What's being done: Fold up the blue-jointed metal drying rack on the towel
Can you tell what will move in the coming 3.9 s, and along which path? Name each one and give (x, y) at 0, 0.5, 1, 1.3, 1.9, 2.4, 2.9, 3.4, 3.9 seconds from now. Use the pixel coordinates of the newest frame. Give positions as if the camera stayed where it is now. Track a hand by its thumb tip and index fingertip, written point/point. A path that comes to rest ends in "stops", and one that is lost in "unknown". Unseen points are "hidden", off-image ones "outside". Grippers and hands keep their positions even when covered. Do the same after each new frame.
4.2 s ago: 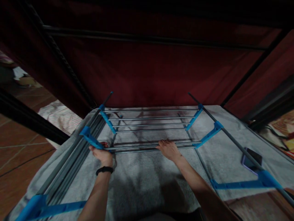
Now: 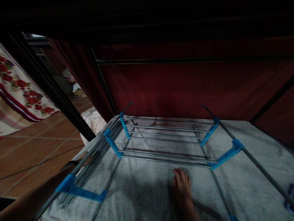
gray metal rod: hidden hidden (122, 97) (145, 124) (156, 159) (162, 168) (163, 167) (163, 165) (162, 159)
right hand: (176, 178)/(172, 172) (176, 177)/(172, 171) (178, 178)/(172, 171) (178, 178)/(173, 172) (180, 176)/(176, 170) (194, 168)/(191, 166) (205, 163)/(204, 162) (210, 159)/(208, 160) (209, 157)/(209, 160)

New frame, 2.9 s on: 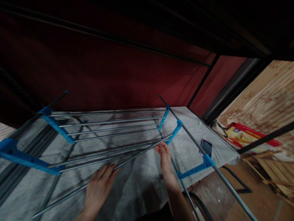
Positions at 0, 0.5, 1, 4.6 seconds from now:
gray metal rod: (124, 163) (124, 161) (122, 156) (127, 166)
left hand: (115, 172)/(117, 167) (116, 168)/(117, 163) (115, 162)/(117, 155) (96, 178)/(100, 170)
right hand: (161, 145)/(161, 144) (164, 141)/(163, 142) (163, 139)/(164, 141) (160, 158)/(161, 160)

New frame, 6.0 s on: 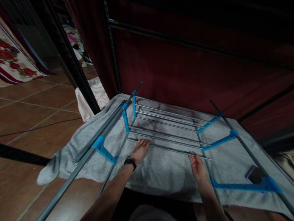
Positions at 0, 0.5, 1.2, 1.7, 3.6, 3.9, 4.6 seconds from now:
gray metal rod: (167, 149) (165, 148) (162, 148) (162, 148) (160, 147) (159, 146) (165, 151)
left hand: (146, 146)/(149, 146) (145, 146)/(148, 145) (144, 146)/(145, 144) (144, 144)/(142, 143) (133, 143)/(131, 141) (131, 143)/(130, 141) (141, 149)/(140, 146)
right hand: (196, 156)/(196, 156) (196, 156)/(196, 155) (196, 153)/(196, 154) (198, 153)/(198, 154) (200, 152)/(200, 152) (200, 150)/(200, 153) (200, 154)/(198, 155)

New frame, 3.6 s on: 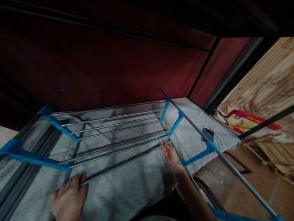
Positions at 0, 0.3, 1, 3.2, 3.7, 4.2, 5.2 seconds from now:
gray metal rod: (123, 163) (122, 163) (134, 162) (126, 150) (126, 148) (120, 147) (118, 143)
left hand: (82, 181)/(81, 178) (80, 182)/(79, 178) (99, 180)/(99, 175) unknown
right hand: (165, 144)/(166, 143) (165, 142)/(167, 144) (168, 144)/(167, 145) (167, 128)/(168, 128) (168, 126)/(168, 126) (169, 126)/(169, 127) (175, 129)/(178, 122)

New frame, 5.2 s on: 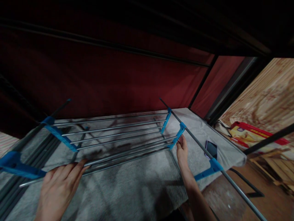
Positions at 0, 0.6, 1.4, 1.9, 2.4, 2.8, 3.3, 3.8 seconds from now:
gray metal rod: (117, 156) (112, 155) (128, 152) stops
left hand: (83, 172)/(86, 160) (87, 166)/(87, 159) (91, 163)/(90, 161) (81, 168)/(85, 159) (42, 176)/(35, 171) (42, 176)/(38, 170) (43, 177)/(42, 169) (43, 177)/(42, 170)
right hand: (177, 142)/(180, 135) (177, 143)/(180, 135) (158, 149)/(158, 146) (153, 147)/(155, 146) (153, 146)/(156, 147) (152, 146)/(155, 148) stops

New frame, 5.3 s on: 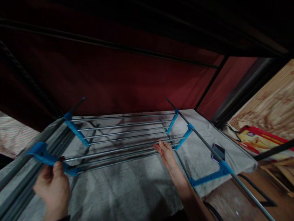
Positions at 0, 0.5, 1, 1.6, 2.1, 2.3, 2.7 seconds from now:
gray metal rod: (131, 148) (135, 149) (137, 147) (139, 150) (138, 149) stops

